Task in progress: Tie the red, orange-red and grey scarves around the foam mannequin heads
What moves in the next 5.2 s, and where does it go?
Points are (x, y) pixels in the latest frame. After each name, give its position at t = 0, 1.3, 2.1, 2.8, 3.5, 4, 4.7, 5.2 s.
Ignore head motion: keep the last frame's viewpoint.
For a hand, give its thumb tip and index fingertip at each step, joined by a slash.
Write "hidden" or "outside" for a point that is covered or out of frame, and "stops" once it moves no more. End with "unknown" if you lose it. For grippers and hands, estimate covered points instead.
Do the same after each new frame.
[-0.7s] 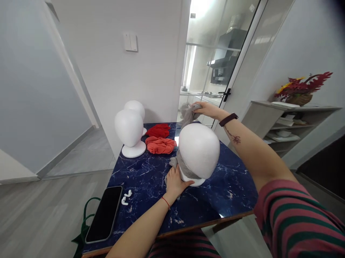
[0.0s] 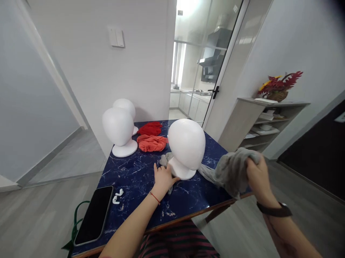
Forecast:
grey scarf: hidden (173, 168) (175, 163) (160, 163) stops
white foam mannequin head: (186, 148) (126, 148) (121, 153) stops
left hand: (181, 176)/(170, 163) (132, 168)/(121, 151) (121, 187)/(116, 180) (176, 176)/(179, 175) (178, 181)/(184, 178) stops

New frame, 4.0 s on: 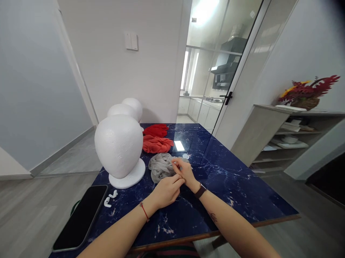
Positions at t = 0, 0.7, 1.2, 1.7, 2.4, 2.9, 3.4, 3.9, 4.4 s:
grey scarf: (163, 166) (163, 167) (163, 166) (162, 167) (162, 167) (164, 167) (169, 166) (173, 173) (166, 175)
left hand: (179, 187)/(186, 184) (179, 188)/(187, 185) (179, 188)/(186, 187) (179, 189)/(185, 187) (180, 191)/(185, 190) (180, 192)/(184, 192) (181, 192)/(185, 191) (165, 174)/(169, 159) (160, 166)/(159, 158)
right hand: (173, 164)/(171, 163) (173, 165)/(171, 164) (172, 165)/(170, 164) (173, 165)/(170, 164) (168, 168)/(169, 166) (166, 173)/(167, 167) (186, 157)/(184, 156) (177, 188)/(177, 191) (164, 208)/(166, 192)

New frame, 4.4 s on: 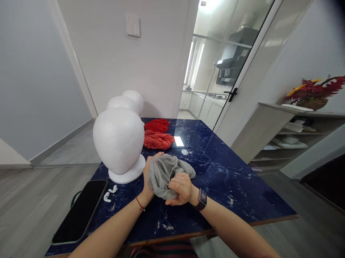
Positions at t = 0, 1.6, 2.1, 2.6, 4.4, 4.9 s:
grey scarf: (167, 173) (178, 165) (177, 167) (176, 170) (193, 164) (200, 143)
left hand: (162, 163)/(160, 155) (166, 166)/(163, 146) (165, 166)/(166, 150) (169, 170)/(171, 154) (176, 181)/(179, 180) (157, 162)/(162, 157)
right hand: (165, 206)/(167, 190) (206, 149)/(209, 147) (199, 152)/(202, 148) (187, 155)/(186, 143) unknown

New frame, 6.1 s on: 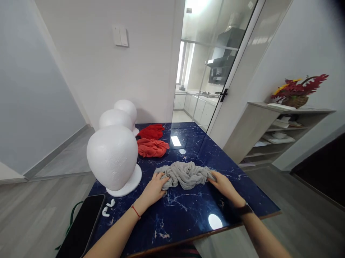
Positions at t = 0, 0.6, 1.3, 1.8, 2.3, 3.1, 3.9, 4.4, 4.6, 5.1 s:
grey scarf: (184, 174) (176, 177) (206, 163) (215, 161) (213, 163) (205, 177) (185, 196) (176, 202) (175, 194) (174, 187)
white foam mannequin head: (114, 160) (114, 160) (113, 160) (159, 151) stops
left hand: (165, 190)/(171, 178) (129, 196)/(117, 192) (128, 180)/(114, 172) (162, 172)/(152, 161) (166, 172)/(156, 163) (170, 192)/(179, 200) (162, 218)/(167, 202) (163, 222)/(170, 185) (170, 225)/(177, 207) (117, 175)/(122, 182)
right hand: (208, 178)/(206, 175) (165, 200)/(162, 197) (193, 170)/(192, 167) (207, 160)/(205, 161) (217, 160)/(212, 168) (194, 194)/(186, 187) (180, 199)/(171, 188) (172, 183)/(165, 180) (174, 171)/(165, 163) (223, 202)/(217, 207)

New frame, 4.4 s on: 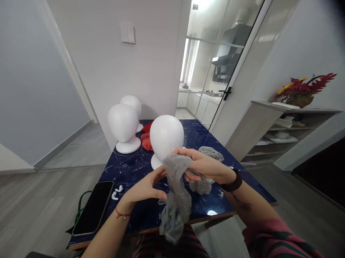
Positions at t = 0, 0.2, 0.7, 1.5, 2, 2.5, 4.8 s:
grey scarf: (181, 183) (180, 176) (179, 171) (193, 134) (189, 165) (177, 176) (214, 171)
left hand: (169, 199)/(174, 171) (175, 201)/(181, 189) (126, 161)/(132, 166) (135, 130)/(138, 123) (147, 162)/(149, 158) (165, 171)/(169, 169) (169, 173)/(168, 169)
right hand: (177, 166)/(171, 163) (179, 156)/(171, 149) (222, 184)/(217, 190) (194, 109)/(197, 111) (189, 152)/(192, 155) (169, 169)/(167, 172) (275, 175)/(261, 167)

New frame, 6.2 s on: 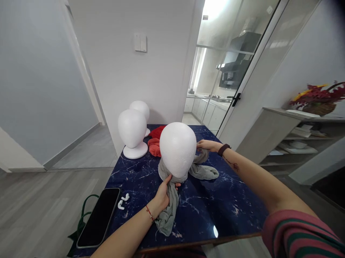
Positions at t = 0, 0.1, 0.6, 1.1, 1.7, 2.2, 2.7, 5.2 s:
grey scarf: (176, 181) (176, 180) (179, 179) (182, 178) (191, 181) (192, 182) (195, 178) (194, 184)
right hand: (193, 149)/(196, 150) (195, 153)/(197, 156) (204, 183)/(200, 184) (213, 183)/(195, 170) (210, 175)/(204, 180) (215, 173)/(206, 172) (210, 190)/(201, 190) (235, 189)/(233, 175)

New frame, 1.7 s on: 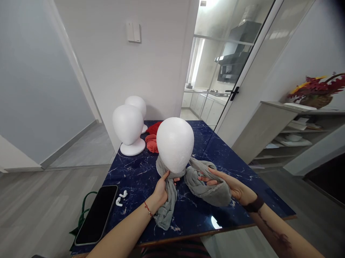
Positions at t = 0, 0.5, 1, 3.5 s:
right hand: (207, 170)/(202, 175) (212, 168)/(203, 167) (208, 184)/(199, 185) (233, 185)/(231, 170)

